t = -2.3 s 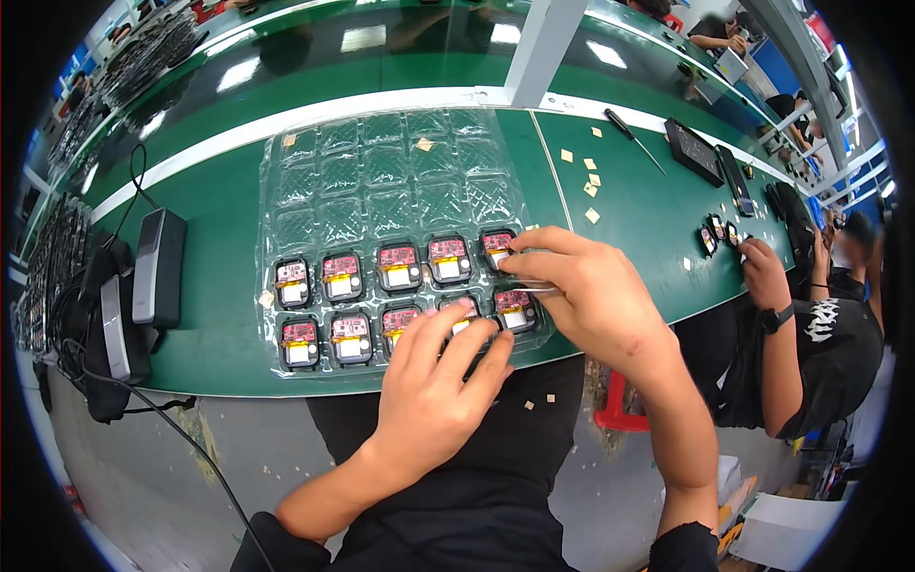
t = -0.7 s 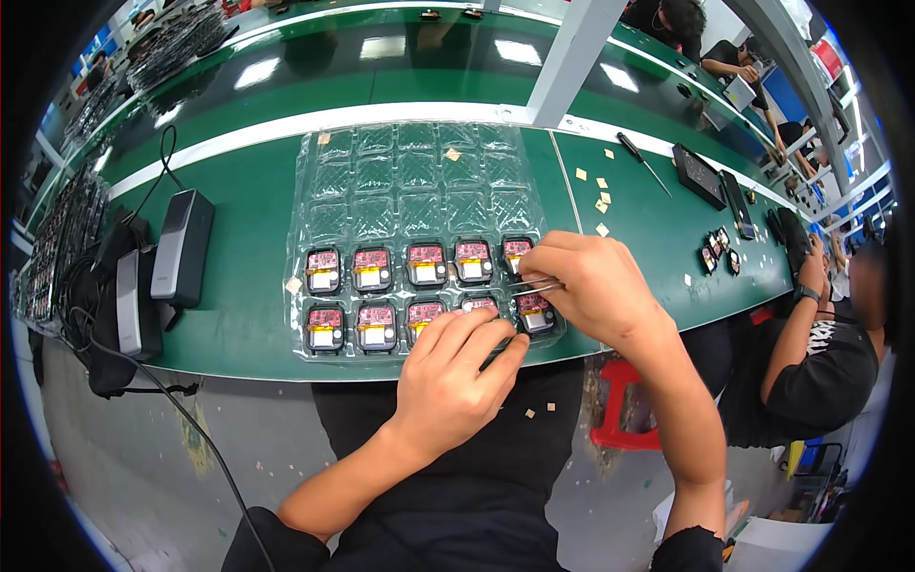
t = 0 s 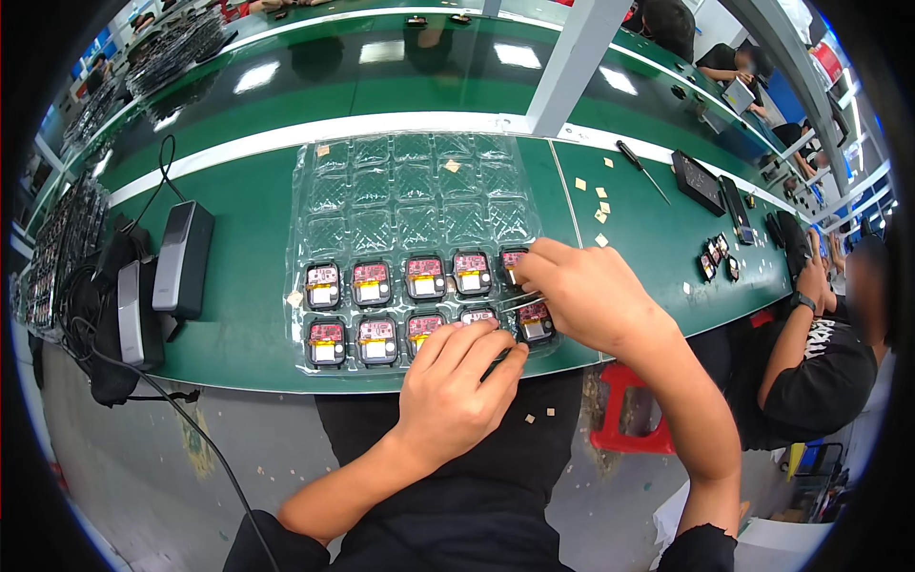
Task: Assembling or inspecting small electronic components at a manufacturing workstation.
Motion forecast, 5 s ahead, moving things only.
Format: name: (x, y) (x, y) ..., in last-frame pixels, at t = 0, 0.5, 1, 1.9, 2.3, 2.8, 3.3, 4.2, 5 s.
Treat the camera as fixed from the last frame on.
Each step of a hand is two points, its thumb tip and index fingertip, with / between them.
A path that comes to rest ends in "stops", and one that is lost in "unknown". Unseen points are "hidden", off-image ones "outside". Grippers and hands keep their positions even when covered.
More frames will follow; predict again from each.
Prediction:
metal tweezers: (523, 300) (532, 293) (524, 281) (538, 267) (539, 263) (537, 260) (534, 249) (540, 267) (541, 270)
right hand: (546, 291)/(534, 279) (554, 280)/(536, 271) (551, 283)/(528, 273) (536, 265)/(522, 247) (525, 277)/(522, 248) (525, 277)/(531, 245) (524, 259)/(528, 239) (534, 271)/(525, 252) (536, 276)/(522, 255)

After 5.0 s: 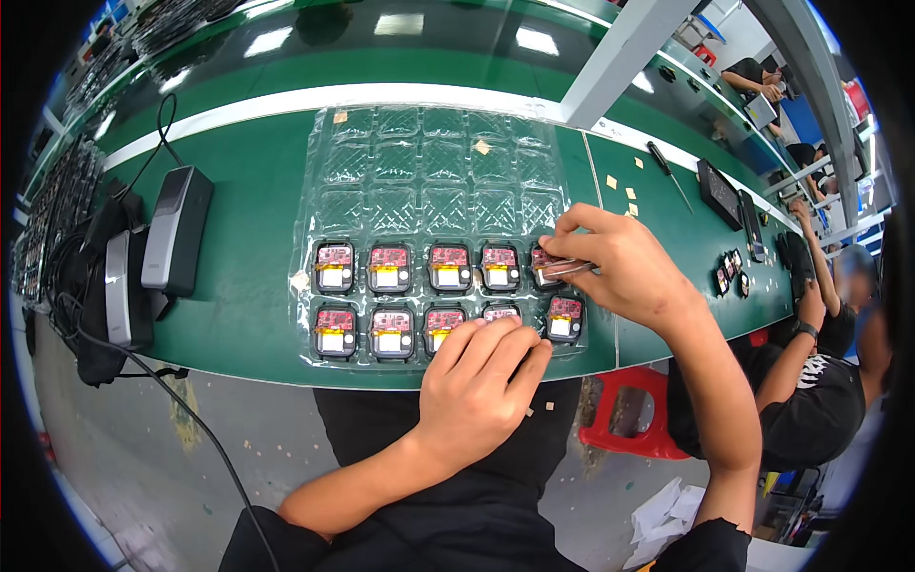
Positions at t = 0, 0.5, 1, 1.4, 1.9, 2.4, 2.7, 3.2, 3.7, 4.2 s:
metal tweezers: (566, 267) (564, 281) (574, 254) (594, 244) (589, 235) (587, 231) (586, 233) (577, 242) (564, 259) (559, 291)
right hand: (560, 273)/(548, 250) (560, 275)/(546, 253) (556, 258)/(562, 240) (569, 255)/(571, 241) (564, 248)/(566, 240) (564, 246)/(565, 238) (563, 246)/(565, 240) (556, 251)/(559, 245) (552, 261)/(550, 248) (576, 277)/(551, 258)

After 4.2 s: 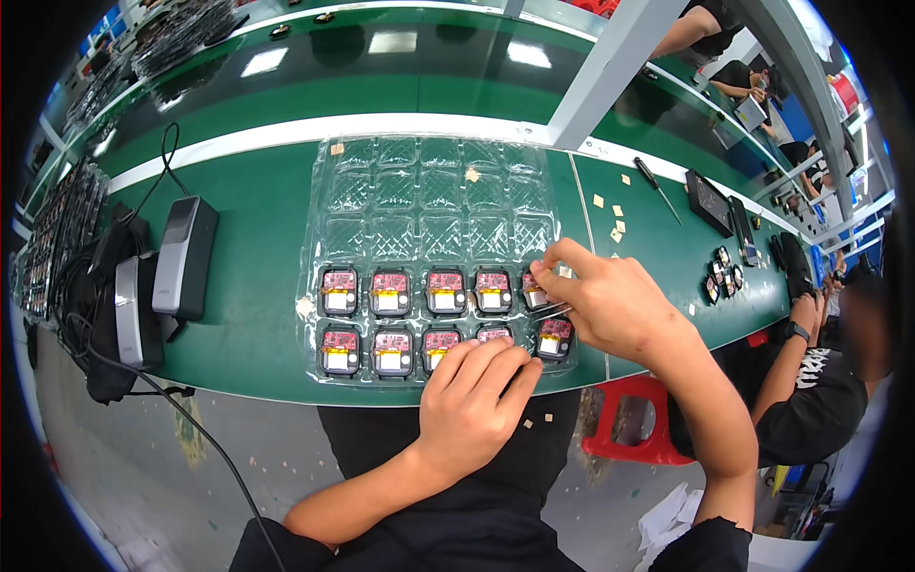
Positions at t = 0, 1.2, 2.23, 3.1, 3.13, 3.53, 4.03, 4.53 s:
metal tweezers: (552, 309) (559, 289) (691, 320) hidden hidden hidden (606, 360) (582, 488)
black watch case with red circuit board: hidden hidden (687, 305) (671, 300) (664, 302) (591, 322) (588, 330) (557, 421)
black watch case with red circuit board: hidden hidden (722, 276) (663, 288) (660, 288) (618, 296) stops
black watch case with red circuit board: hidden hidden (730, 260) (668, 258) (665, 258) (620, 257) stops
black watch case with red circuit board: hidden hidden (745, 278) (721, 285) (717, 286) (663, 262) (652, 258) (652, 258)
left hand: (520, 380)/(533, 364) (521, 375)/(529, 353) (516, 377)/(526, 357) (514, 383)/(533, 366) (514, 382)/(533, 365) (515, 381)/(530, 363) (507, 384)/(528, 367) (571, 458)/(545, 375)
right hand: (568, 296)/(544, 278) (547, 291)/(545, 263) (678, 308)/(691, 301) (686, 277)/(685, 260) (678, 281)/(679, 264) (631, 276)/(643, 243) (585, 347)/(607, 323) (551, 437)/(574, 419)

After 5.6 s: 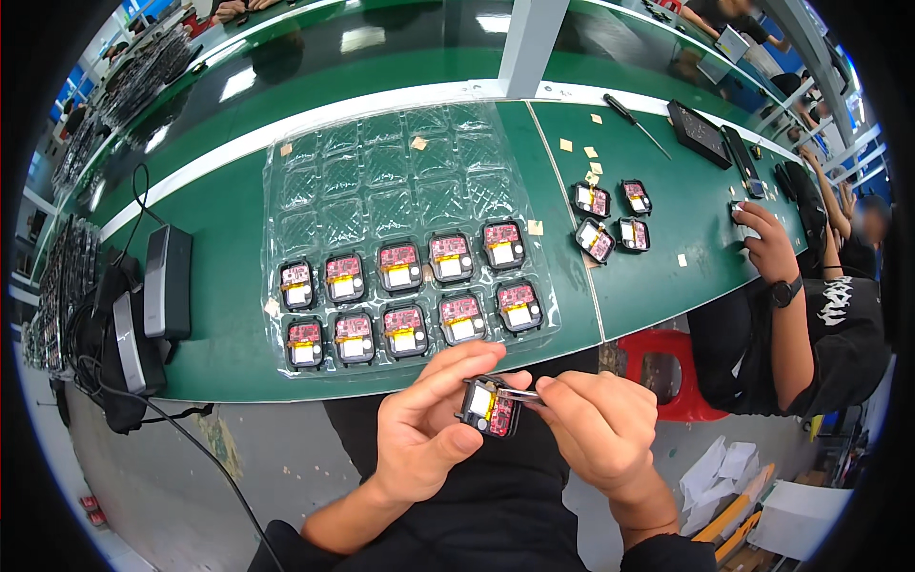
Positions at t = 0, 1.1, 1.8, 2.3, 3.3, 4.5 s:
metal tweezers: (520, 396) (516, 395) (518, 393) (524, 393) (515, 394) (605, 267)
black watch case with red circuit board: (490, 409) (492, 410) (496, 409) (499, 408) (494, 406) (280, 238)
right hand: (543, 400)/(548, 381) (520, 400)/(537, 383) (532, 396)/(544, 384) (520, 401)/(539, 389) (524, 397)/(535, 385) (597, 268)/(608, 249)

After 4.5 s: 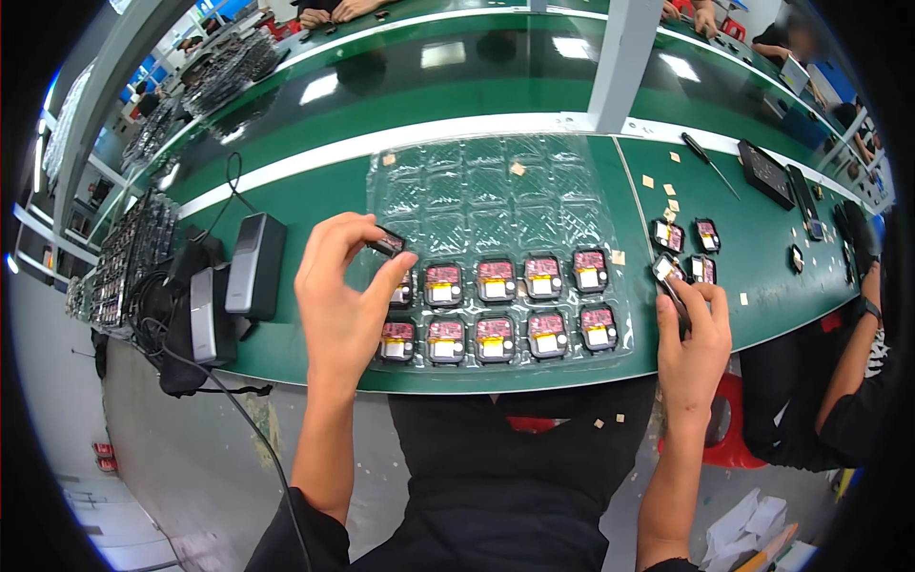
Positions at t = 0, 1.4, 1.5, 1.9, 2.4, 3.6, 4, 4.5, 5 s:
metal tweezers: (672, 299) (649, 367) (631, 392) (597, 421) (563, 401) (561, 406) (585, 387) (663, 274) (665, 294)
black watch case with red circuit board: (385, 242) (400, 233) stops
black watch case with red circuit board: (668, 273) (636, 345) (625, 372) (567, 407) (544, 398) (542, 411) (533, 404) (433, 248) (452, 231)
black watch case with red circuit board: (666, 235) (666, 235) (666, 235) (666, 235) (666, 235) (666, 235) (666, 235) (666, 235) (663, 274)
left hand: (401, 257)/(380, 234) (387, 247)/(388, 229) (395, 251)/(395, 231) (546, 459)/(547, 368) (511, 442)/(528, 364) (527, 434)/(535, 366) (508, 441)/(523, 368) (444, 250)/(430, 235) (439, 248)/(437, 237)
right hand: (665, 300)/(676, 283) (603, 367)/(656, 346) (583, 398)/(642, 373) (535, 463)/(590, 418) (567, 407)/(581, 391) (572, 411)/(582, 402) (590, 389)/(601, 376) (656, 278)/(676, 249) (643, 286)/(668, 278)

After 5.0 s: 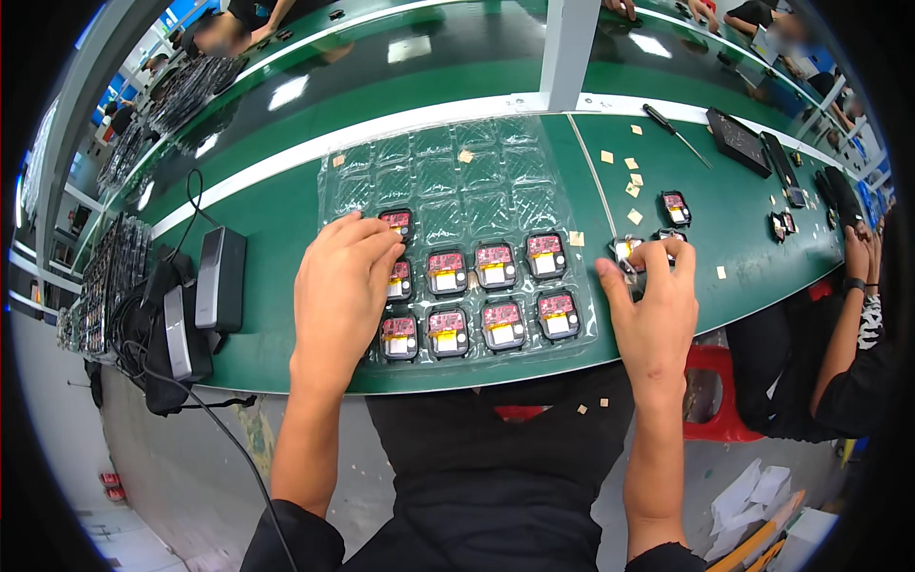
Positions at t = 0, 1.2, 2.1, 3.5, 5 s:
metal tweezers: (635, 275) (561, 387) (541, 387) (545, 384) hidden
black watch case with red circuit board: (629, 255) (502, 389) (510, 393) (522, 391) (441, 220)
black watch case with red circuit board: (669, 240) (669, 240) (669, 240) (669, 240) (650, 286)
left hand: (391, 247)/(388, 235) (505, 433)/(488, 343) (520, 437)/(506, 355) (534, 436)/(519, 358) (520, 346)/(527, 293)
right hand: (609, 268)/(636, 257) (549, 394)/(562, 367) (546, 397)/(554, 380) (552, 394)/(557, 379) (633, 309)/(667, 293)

